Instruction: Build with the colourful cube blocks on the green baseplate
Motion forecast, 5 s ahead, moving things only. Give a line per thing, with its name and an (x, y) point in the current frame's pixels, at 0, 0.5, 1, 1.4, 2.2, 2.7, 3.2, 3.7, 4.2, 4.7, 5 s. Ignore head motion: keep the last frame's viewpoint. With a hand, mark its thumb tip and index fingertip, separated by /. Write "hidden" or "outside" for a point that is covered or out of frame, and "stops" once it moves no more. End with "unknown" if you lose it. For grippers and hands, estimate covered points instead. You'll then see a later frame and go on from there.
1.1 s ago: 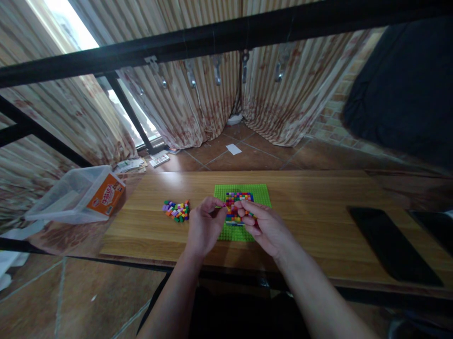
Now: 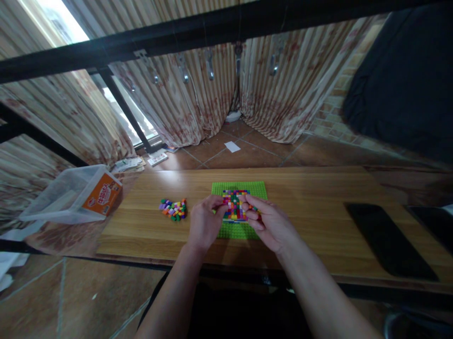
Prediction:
handful of colourful cube blocks: (257, 213) (258, 213) (257, 214) (257, 215) (258, 215) (259, 214) (260, 213) (248, 212) (240, 219) (233, 222) (235, 225)
left hand: (227, 206)/(226, 204) (222, 206)/(226, 203) (225, 203)/(229, 201) (224, 203)/(228, 201) (222, 202)/(228, 201) (227, 202)/(224, 197) (231, 201)/(225, 198) (227, 203)/(230, 198) (229, 209)/(239, 207) (220, 212)/(227, 211) (218, 209)/(222, 209)
right hand: (245, 196)/(243, 200) (245, 195)/(243, 199) (244, 196)/(243, 200) (244, 197)/(242, 200) (245, 196)/(243, 200) (246, 196)/(244, 199) (249, 195)/(247, 198) (247, 198)/(240, 191) (238, 200)/(234, 194) (229, 202)/(226, 200) (228, 201)/(226, 207)

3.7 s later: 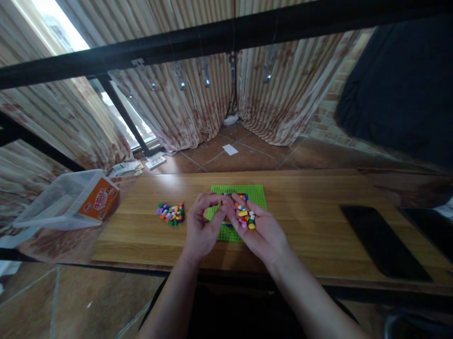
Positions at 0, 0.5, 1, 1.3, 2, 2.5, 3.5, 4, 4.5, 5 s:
handful of colourful cube blocks: (245, 216) (237, 223) (230, 226) (232, 229) (244, 223) (253, 219) (254, 217) (254, 218) (246, 228) (244, 221)
small white cube block: hidden hidden hidden hidden (222, 212) (238, 203) (241, 200) (241, 201) (231, 205) (217, 204)
left hand: (224, 207)/(227, 202) (226, 213)/(236, 211) (217, 216)/(224, 215) (215, 213)/(219, 213) (218, 214)/(219, 214) (219, 213)/(221, 211) (222, 205)/(223, 205) (225, 206)/(223, 206) (227, 210)/(229, 204) (216, 206)/(219, 207)
right hand: (244, 202)/(237, 195) (235, 204)/(230, 198) (226, 206)/(223, 204) (225, 205)/(223, 211) (223, 211)/(224, 215) (239, 202)/(243, 206) (241, 200)/(245, 204) (241, 200)/(244, 204) (232, 205)/(233, 209) (232, 203)/(231, 207)

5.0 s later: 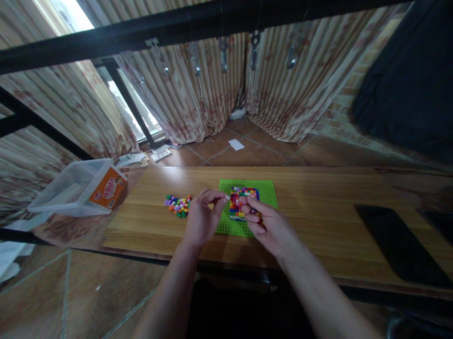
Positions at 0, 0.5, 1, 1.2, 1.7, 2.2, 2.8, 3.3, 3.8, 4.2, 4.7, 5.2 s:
small yellow cube block: hidden hidden hidden hidden hidden hidden (240, 210) (235, 203) (239, 202) (246, 198) (249, 197) (250, 197)
left hand: (226, 199)/(229, 200) (229, 201)/(234, 202) (229, 202)/(232, 200) (228, 198)/(232, 199) (231, 196)/(235, 197) (231, 194)/(233, 198) (242, 213)/(248, 207) (233, 207)/(236, 204) (236, 206)/(237, 205) (225, 204)/(230, 202) (229, 204)/(232, 207) (236, 202)/(232, 204)
right hand: (245, 197)/(243, 201) (251, 196)/(248, 198) (252, 197)/(249, 198) (251, 196)/(249, 198) (252, 196)/(250, 198) (254, 195)/(250, 194) (255, 192)/(243, 187) (239, 199)/(239, 206) (239, 201)/(240, 207) (248, 197)/(250, 202) (249, 195)/(252, 201) (251, 196)/(254, 201)

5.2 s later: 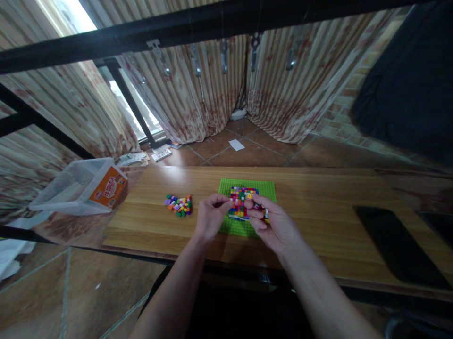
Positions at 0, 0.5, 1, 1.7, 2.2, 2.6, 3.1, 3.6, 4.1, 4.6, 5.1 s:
handful of colourful cube blocks: (263, 211) (262, 213) (262, 213) (261, 213) (261, 213) (278, 205) (276, 209) (276, 209) (274, 210) (282, 206) (274, 203)
left hand: (235, 202)/(232, 204) (236, 202)/(229, 200) (237, 199)/(229, 203) (242, 210)/(248, 213) (233, 207)/(238, 209) (228, 203)/(232, 203) (228, 204)/(231, 207) (232, 203)/(234, 205) (232, 202)/(233, 204) (232, 204)/(235, 201) (224, 207)/(224, 202)
right hand: (250, 196)/(253, 201) (249, 196)/(253, 201) (250, 199)/(254, 203) (238, 205)/(244, 211) (250, 195)/(249, 205) (273, 192)/(270, 192) (270, 194)/(267, 193) (269, 194)/(266, 193) (267, 196)/(264, 195) (273, 192)/(273, 193) (274, 186)/(270, 188)

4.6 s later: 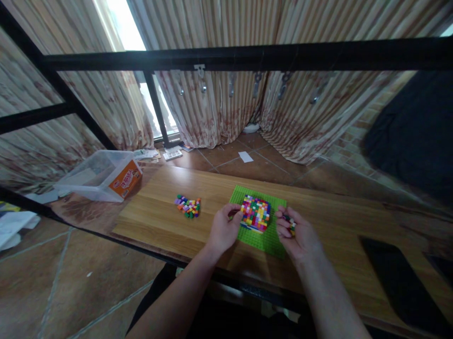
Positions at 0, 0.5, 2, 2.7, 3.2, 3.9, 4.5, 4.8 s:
handful of colourful cube blocks: (290, 223) (283, 220) (222, 224) hidden hidden hidden hidden hidden
left hand: (241, 213)/(244, 211) (234, 215)/(234, 211) (226, 210)/(229, 208) (234, 212)/(233, 225) (230, 207)/(226, 217) (234, 209)/(230, 219) (235, 210)/(234, 221) (236, 210)/(235, 221)
right hand: (282, 209)/(282, 209) (283, 203)/(281, 204) (234, 217)/(227, 213) (235, 219)/(230, 220) (253, 217)/(254, 218) (247, 217)/(247, 215) stops

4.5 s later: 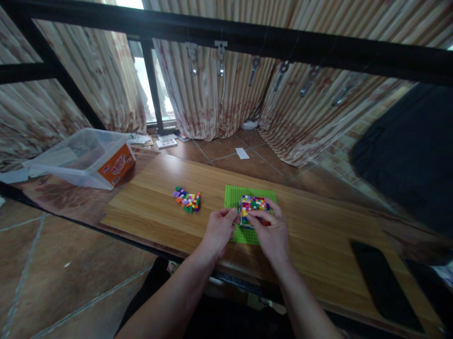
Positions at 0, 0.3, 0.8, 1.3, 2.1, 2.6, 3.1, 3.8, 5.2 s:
small green cube block: hidden hidden (248, 213) (258, 211) hidden hidden hidden hidden hidden
left hand: (240, 208)/(238, 219) (241, 207)/(239, 218) (252, 211)/(246, 223) (242, 207)/(244, 217) (242, 211)/(242, 219) (243, 212)/(243, 220) (243, 212)/(243, 220) (244, 212)/(243, 218) (229, 203)/(240, 202)
right hand: (250, 215)/(249, 214) (249, 215)/(249, 214) (250, 217)/(245, 211) (260, 214)/(258, 211) (254, 217)/(246, 212) (254, 217)/(251, 208) (254, 211)/(254, 207) (252, 209)/(252, 204) (235, 225)/(230, 218)

